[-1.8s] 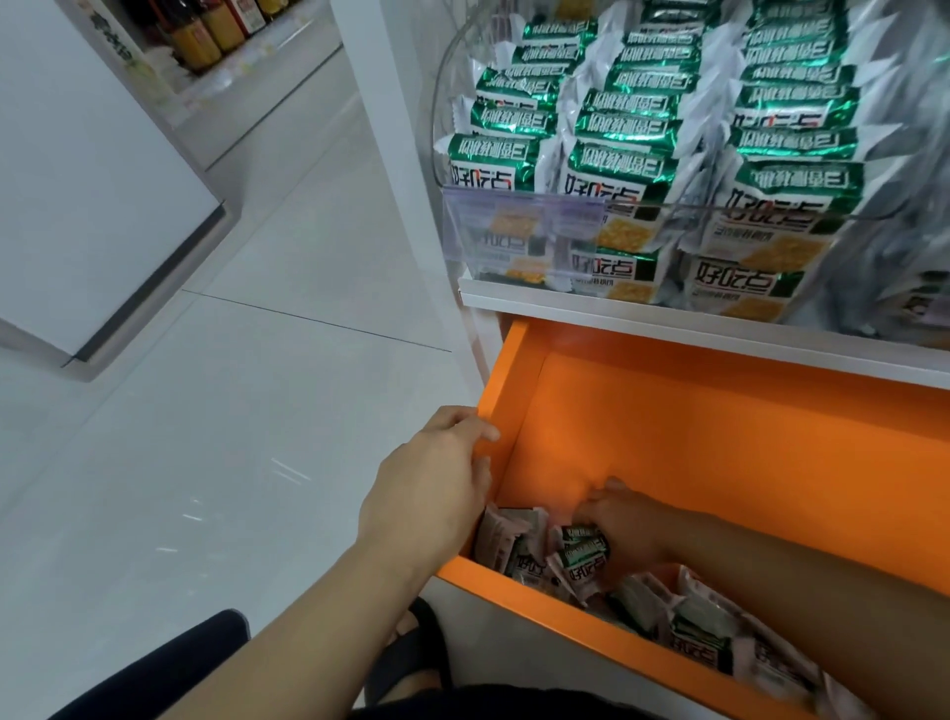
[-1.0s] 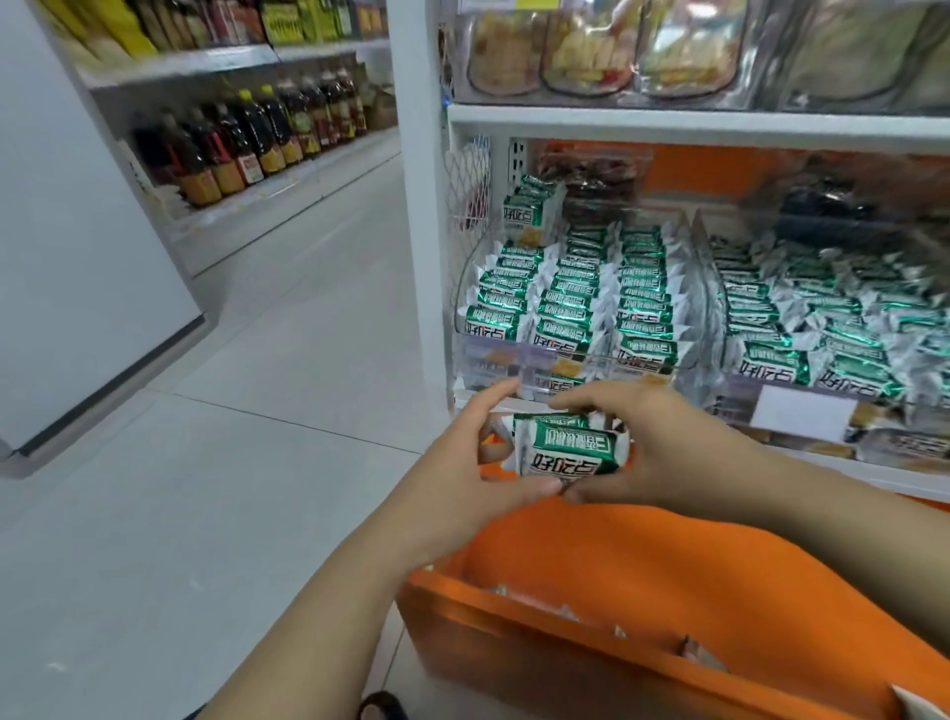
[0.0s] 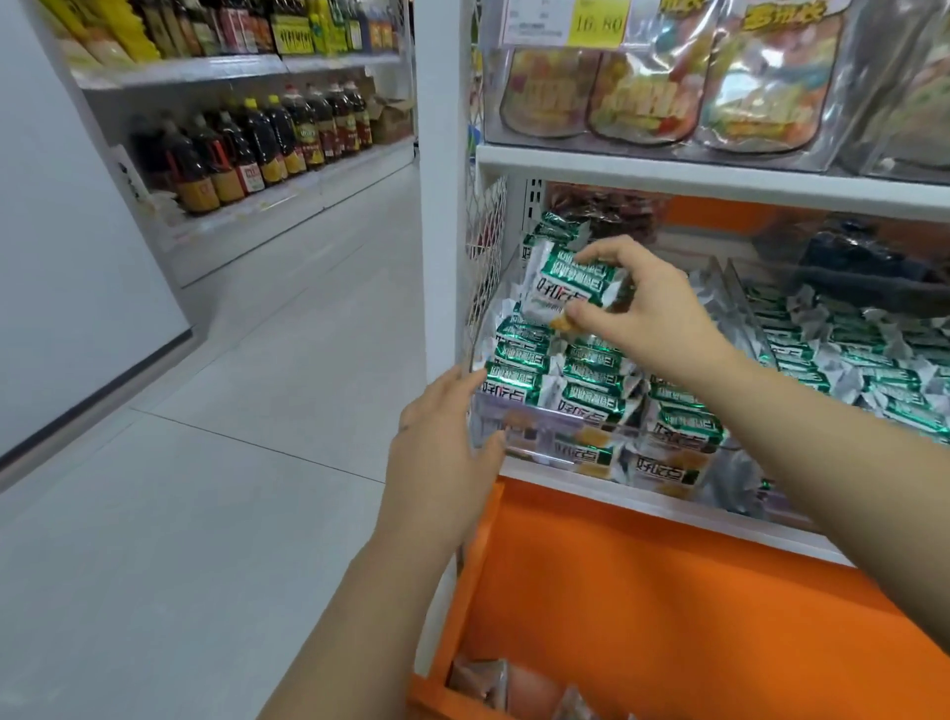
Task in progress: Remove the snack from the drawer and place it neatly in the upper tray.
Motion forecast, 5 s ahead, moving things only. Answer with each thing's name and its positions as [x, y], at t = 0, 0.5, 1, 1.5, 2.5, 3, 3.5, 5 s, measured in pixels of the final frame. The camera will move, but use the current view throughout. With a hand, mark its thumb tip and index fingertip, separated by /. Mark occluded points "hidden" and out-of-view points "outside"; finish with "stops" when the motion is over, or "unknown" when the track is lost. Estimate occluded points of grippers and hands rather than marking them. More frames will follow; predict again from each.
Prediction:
bunch of green-white cracker packets: [572, 290] [543, 272] [532, 281] [528, 282] [531, 272] stops
bunch of green-white cracker packets: [479, 683] [479, 683] [479, 683] [479, 683] [479, 683] [477, 691] [564, 648] [655, 540]
left hand: [506, 425]/[488, 355] [507, 403]/[486, 341] [499, 396]/[485, 339] [503, 401]/[489, 340] [467, 576]/[488, 539] [471, 572]/[490, 547] [539, 623]/[567, 586] [590, 507]/[627, 520]
right hand: [566, 302]/[572, 258] [542, 268]/[542, 236] [546, 275]/[528, 250] [535, 278]/[515, 243] [523, 650]/[512, 623] [467, 684]/[469, 677] [546, 635]/[554, 601] [739, 565]/[719, 577]

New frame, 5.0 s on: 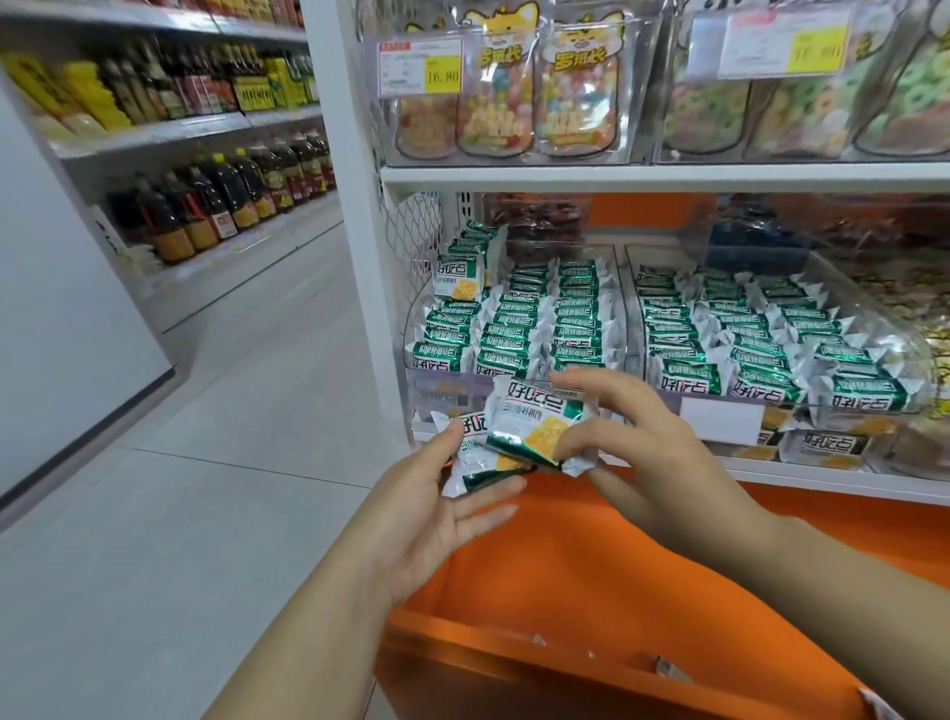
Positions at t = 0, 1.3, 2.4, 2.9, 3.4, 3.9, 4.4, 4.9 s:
bunch of green-white cracker packets: [512, 430] [471, 368] [449, 291] [450, 287] [452, 295] stops
bunch of green-white cracker packets: hidden hidden hidden hidden hidden [610, 683] [606, 696] [595, 637]
left hand: [472, 419]/[504, 429] [475, 381]/[480, 349] [433, 361]/[419, 324] [443, 371]/[413, 326] [450, 408]/[439, 388] [458, 526]/[450, 496] [465, 519]/[445, 488] [469, 523]/[448, 490]
right hand: [576, 443]/[555, 449] [489, 402]/[493, 340] [456, 289]/[442, 266] [452, 296]/[440, 262] [474, 374]/[466, 378] [586, 594]/[562, 570] outside/[556, 642] [600, 661]/[575, 595]

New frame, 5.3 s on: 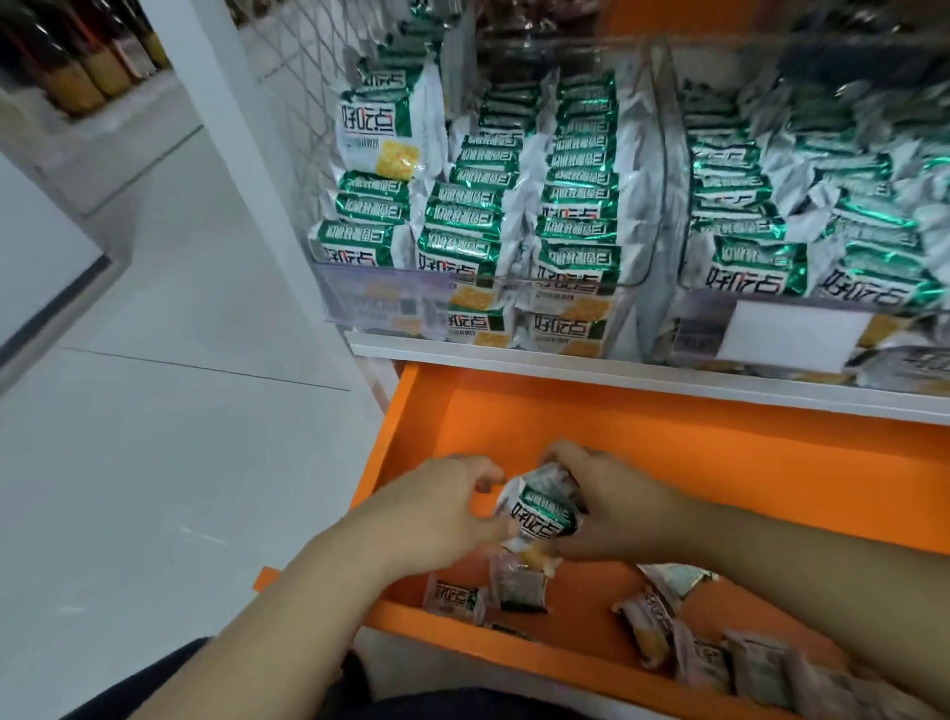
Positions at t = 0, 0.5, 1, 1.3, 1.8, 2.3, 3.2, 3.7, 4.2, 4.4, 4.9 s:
bunch of green-white cracker packets: [539, 509] [492, 491] [425, 464] [406, 459] [449, 423] [466, 507] [428, 332] [516, 28] [503, 56] stops
left hand: [521, 520]/[511, 478] [498, 474]/[486, 441] [398, 417]/[434, 409] [410, 409]/[445, 384] [421, 441]/[446, 371] [417, 387]/[463, 423] [446, 381]/[459, 265] [374, 211]/[360, 138] [380, 210]/[378, 140] [377, 212]/[376, 145] [378, 215]/[378, 153]
right hand: [536, 547]/[529, 464] [515, 409]/[500, 367] [520, 470]/[468, 449] [482, 440]/[464, 434] [496, 420]/[549, 276] [494, 544]/[415, 321] [447, 388]/[471, 284] [518, 47]/[546, 41] [516, 72]/outside [517, 57]/[516, 6] [506, 78]/[495, 19]

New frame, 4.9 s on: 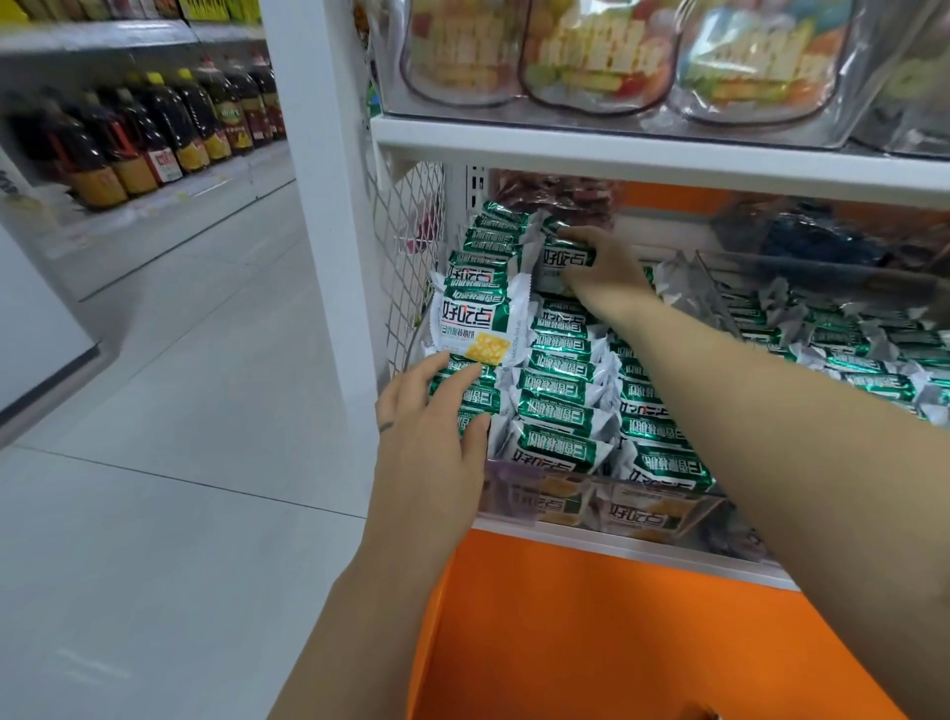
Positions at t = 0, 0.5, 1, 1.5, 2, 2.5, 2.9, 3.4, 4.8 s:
left hand: [475, 405]/[476, 347] [476, 401]/[475, 346] [476, 403]/[475, 346] [475, 402]/[474, 347] [476, 403]/[472, 349] [518, 528]/[531, 506] [553, 645]/[567, 624] [548, 619]/[568, 611] outside
right hand: [569, 274]/[559, 226] [579, 255]/[564, 236] [573, 264]/[582, 229] [578, 270]/[569, 226] [594, 292]/[552, 221] [611, 459]/[579, 442] [698, 709]/[664, 699] outside/[680, 688] outside

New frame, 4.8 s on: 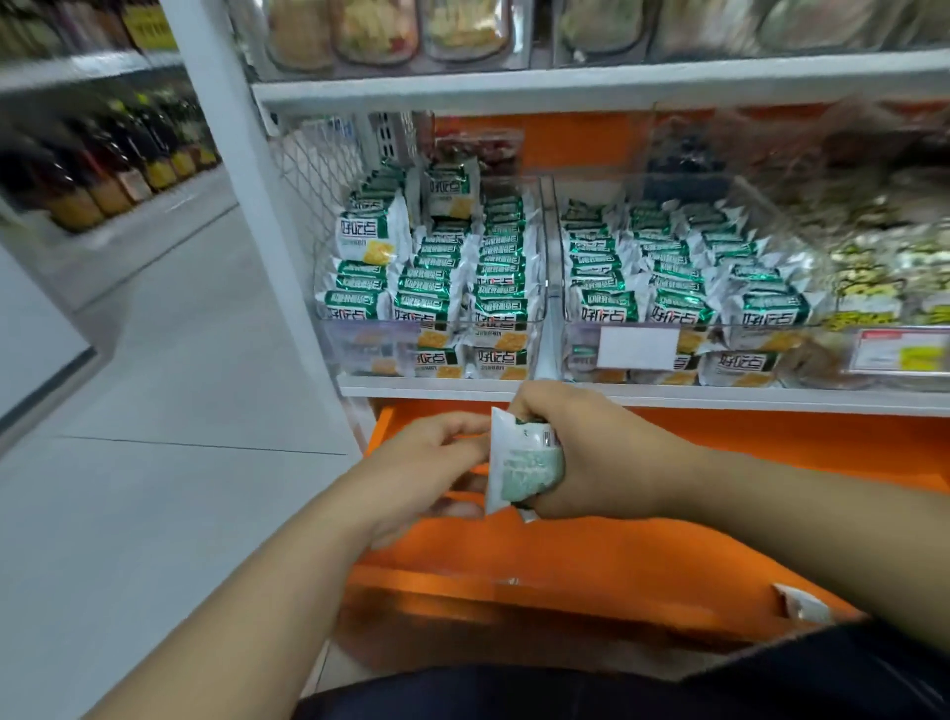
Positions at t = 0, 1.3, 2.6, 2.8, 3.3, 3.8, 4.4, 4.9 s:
bunch of green-white cracker packets: [522, 465] [499, 387] [439, 335] [424, 262] [441, 199] [446, 203] [444, 209] [443, 216]
left hand: [503, 437]/[521, 435] [466, 402]/[466, 368] [440, 346]/[407, 281] [395, 294]/[365, 244] [343, 306]/[351, 276] [341, 299]/[354, 276] [341, 302]/[359, 279] [378, 349]/[398, 336]
right hand: [523, 507]/[521, 441] [502, 406]/[509, 299] [446, 350]/[443, 263] [413, 277]/[424, 226] [432, 202]/[456, 173] [449, 206]/[447, 175] [450, 206]/[441, 177] [432, 290]/[423, 289]

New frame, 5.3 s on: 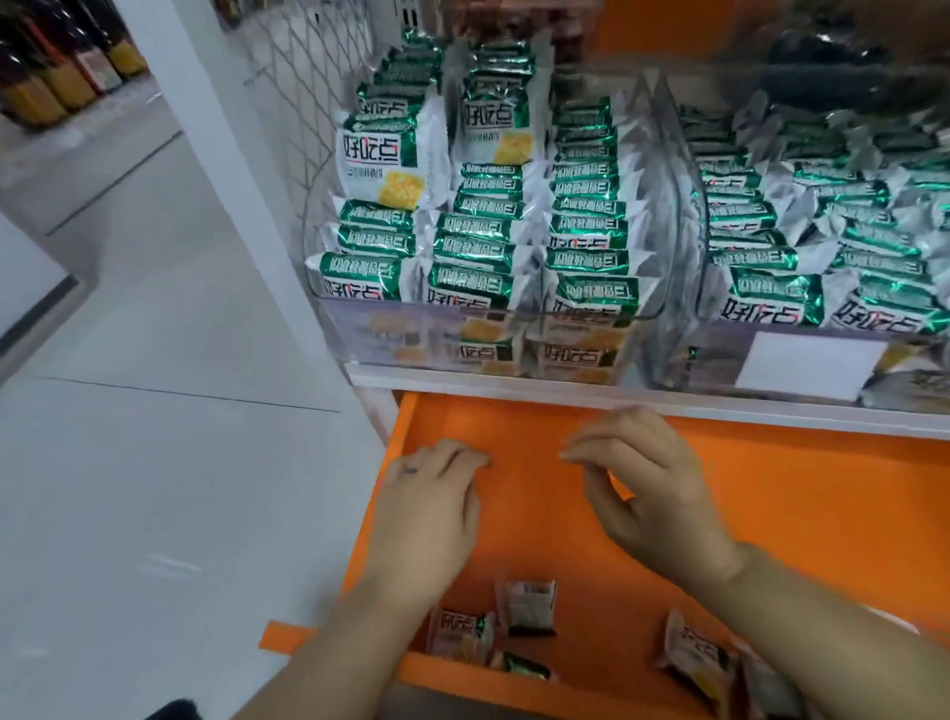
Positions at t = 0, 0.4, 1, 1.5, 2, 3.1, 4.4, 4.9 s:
green-white cracker packet: [527, 607] [527, 607] [525, 672] [493, 563] [474, 567] [475, 521] [517, 522] [530, 546]
green-white cracker packet: [524, 667] [524, 667] [524, 667] [524, 667] [524, 667] [537, 542] [566, 595] outside
green-white cracker packet: [698, 661] [698, 661] [698, 661] [698, 661] [698, 661] [698, 661] [661, 688] outside
left hand: [467, 485]/[490, 467] [471, 555]/[492, 536] [469, 623]/[481, 591] [510, 560]/[495, 547] [478, 570]/[461, 510] [486, 512]/[476, 495] [538, 557]/[522, 488] [569, 599]/[558, 532]
right hand: [580, 445]/[565, 444] [593, 525]/[575, 512] [536, 679]/[524, 637] [492, 602]/[496, 560] outside [532, 531]/[533, 532] [658, 684]/[655, 652] [689, 694]/[643, 607]

